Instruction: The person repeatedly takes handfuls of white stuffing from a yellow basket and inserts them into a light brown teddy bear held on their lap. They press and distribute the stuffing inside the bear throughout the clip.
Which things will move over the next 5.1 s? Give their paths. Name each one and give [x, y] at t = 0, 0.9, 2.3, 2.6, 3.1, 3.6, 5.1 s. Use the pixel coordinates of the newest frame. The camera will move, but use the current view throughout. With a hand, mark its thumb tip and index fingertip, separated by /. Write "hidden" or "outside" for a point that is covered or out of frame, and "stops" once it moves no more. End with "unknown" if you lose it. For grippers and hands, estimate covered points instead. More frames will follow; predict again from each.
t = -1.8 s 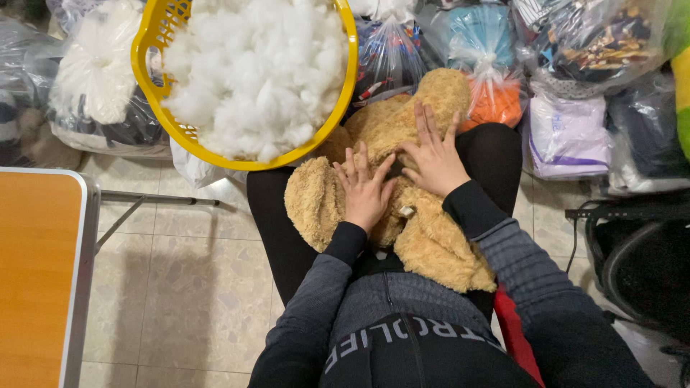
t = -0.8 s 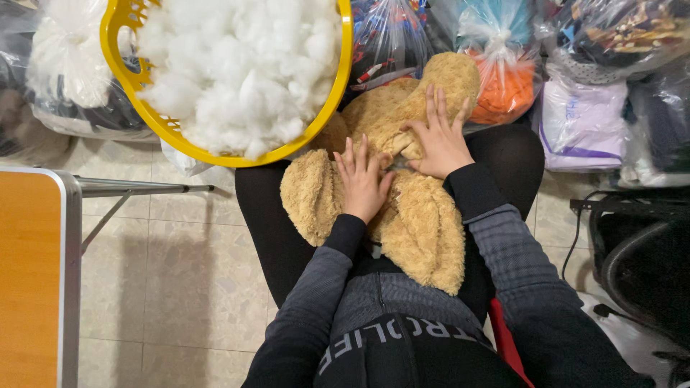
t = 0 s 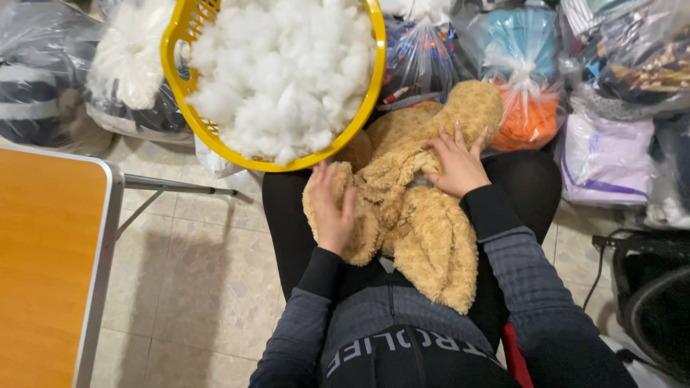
light brown teddy bear: [405, 181] [404, 190] [405, 178] [418, 182] [428, 176] [453, 183] [415, 144]
yellow plastic basket of white stuffing: [276, 65] [262, 61] [209, 98] stops
left hand: [353, 189]/[332, 164] [256, 155]/[220, 156] [309, 194]/[295, 174] [411, 197]/[381, 160] [408, 199]/[400, 204] [452, 208]/[444, 227] [419, 238]/[386, 241]
right hand: [424, 178]/[426, 150] [345, 125]/[377, 83] [416, 195]/[409, 143] [442, 184]/[431, 138] [473, 153]/[460, 108] [485, 87]/[463, 67] [454, 74]/[442, 44]

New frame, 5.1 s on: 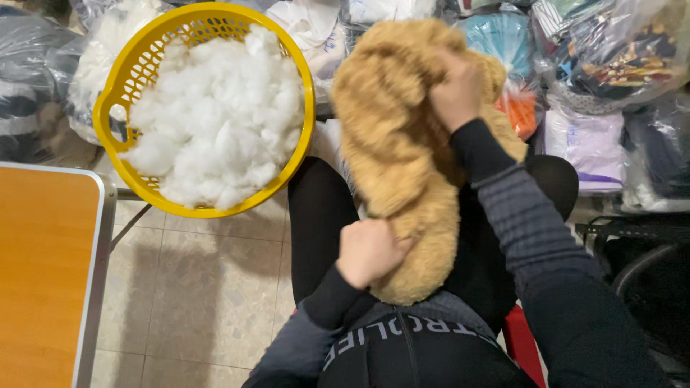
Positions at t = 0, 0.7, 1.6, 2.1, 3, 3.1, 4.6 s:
light brown teddy bear: [408, 145] [360, 165] [357, 175] stops
left hand: [415, 237]/[383, 242] [387, 236]/[359, 160] [291, 225]/[292, 219] [335, 200]/[338, 186] [379, 162]/[369, 156] [369, 137]/[365, 139] [337, 194]/[330, 190]
right hand: [442, 77]/[429, 49] [370, 204]/[385, 152] [336, 246]/[333, 219] [364, 210]/[367, 197] [404, 221]/[401, 207] [394, 216]/[400, 202] [368, 244]/[383, 240]

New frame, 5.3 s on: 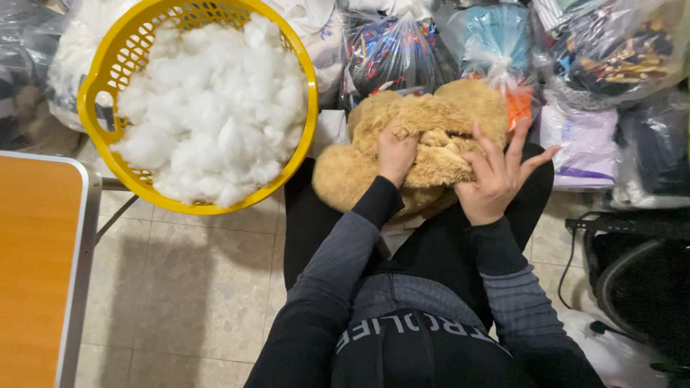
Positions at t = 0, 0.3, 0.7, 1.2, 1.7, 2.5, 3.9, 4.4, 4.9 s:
light brown teddy bear: [418, 145] [407, 151] [410, 157] [405, 159] [404, 155] [400, 157] [394, 155] [402, 154] [402, 151]
left hand: [417, 129]/[417, 119] [370, 152]/[367, 141] [378, 163]/[365, 134] [395, 183]/[378, 172] [370, 181]/[365, 181] [340, 166]/[329, 152] [354, 228]/[349, 226] [380, 180]/[365, 160] [373, 193]/[361, 162]
right hand: [467, 171]/[465, 164] [415, 206]/[406, 196] [399, 220]/[390, 212] [394, 230]/[387, 217] [397, 191]/[397, 164] [393, 206]/[409, 209] [413, 127]/[415, 130] [403, 160]/[411, 161] [418, 160]/[415, 156]

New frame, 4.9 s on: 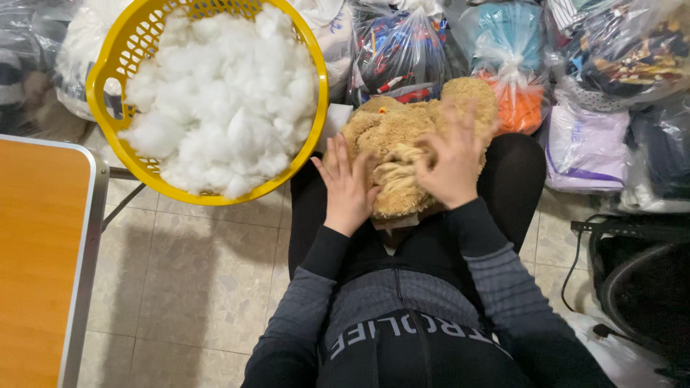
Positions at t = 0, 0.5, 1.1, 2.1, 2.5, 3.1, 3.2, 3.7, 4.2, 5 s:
light brown teddy bear: [410, 147] [407, 148] [412, 150] [430, 147] [413, 151] [408, 156] [407, 153] [421, 154] [414, 157] [411, 156]
left hand: [379, 187]/[369, 156] [392, 190]/[391, 183] [428, 197]/[421, 159] [403, 207]/[382, 151] [330, 148]/[333, 138] [366, 166]/[356, 164] [376, 159]/[367, 151] [413, 174]/[410, 173] [395, 218]/[412, 205] [378, 235]/[380, 230]
right hand: [426, 156]/[423, 152] [436, 127]/[443, 126] [499, 136]/[502, 142] [478, 129]/[495, 94] [366, 214]/[361, 193] [421, 189]/[422, 159] [417, 185]/[436, 154] [453, 159]/[448, 157] [425, 181]/[427, 155] [404, 205]/[412, 174]

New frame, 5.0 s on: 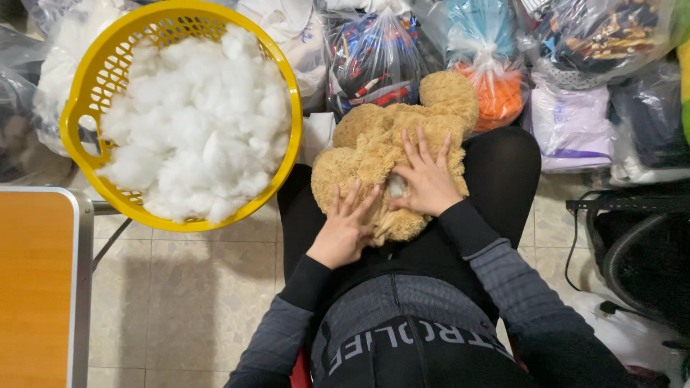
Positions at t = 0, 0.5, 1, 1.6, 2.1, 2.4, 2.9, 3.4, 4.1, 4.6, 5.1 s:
light brown teddy bear: [395, 160] [398, 159] [400, 158] [407, 166] [399, 173] [385, 176] [400, 176] [401, 170] [404, 170] [390, 173] [380, 179]
left hand: [370, 243]/[371, 237] [395, 188]/[387, 161] [373, 180]/[373, 156] [380, 186]/[341, 165] [357, 214]/[339, 184] [364, 214]/[327, 181] [387, 204]/[383, 176] [407, 186]/[392, 177] [382, 183]/[379, 185] [380, 199]/[391, 178] [366, 191]/[374, 181]
right hand: [393, 209]/[398, 177] [393, 196]/[399, 160] [402, 200]/[398, 147] [407, 189]/[402, 160] [372, 219]/[359, 196] [396, 213]/[377, 169] [415, 204]/[422, 161] [432, 166]/[428, 162] [425, 182]/[414, 169] [411, 184]/[406, 188] [423, 176]/[413, 170]

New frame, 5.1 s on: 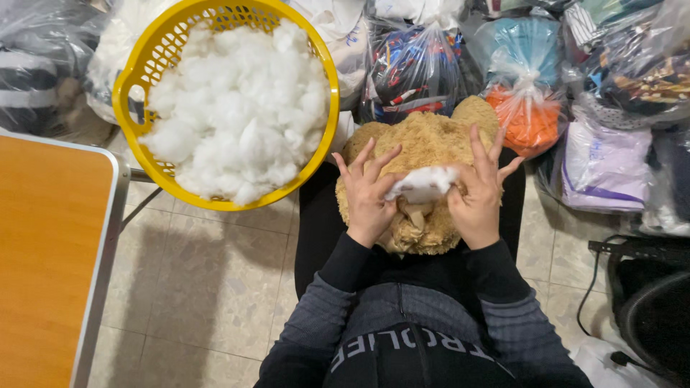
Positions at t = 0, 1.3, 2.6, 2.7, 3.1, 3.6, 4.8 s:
light brown teddy bear: [418, 172] [405, 175] [405, 175] [405, 175] [430, 180] [446, 176] [450, 177]
clump of white stuffing: [423, 182] [304, 166] hidden hidden hidden hidden hidden
clump of white stuffing: hidden hidden [421, 184] [423, 186] [426, 189] [442, 193] [416, 200]
left hand: [393, 189]/[403, 180] [304, 168]/[303, 165] [283, 156]/[282, 143] [313, 167]/[315, 156] [412, 199]/[416, 188] [438, 185]/[431, 178] [395, 208]/[407, 201]
right hand: [452, 182]/[443, 175] [363, 155]/[357, 158] [427, 169]/[433, 166] [434, 182]/[441, 178] [436, 188]/[431, 176] [455, 200]/[456, 185] [436, 201]/[434, 206]

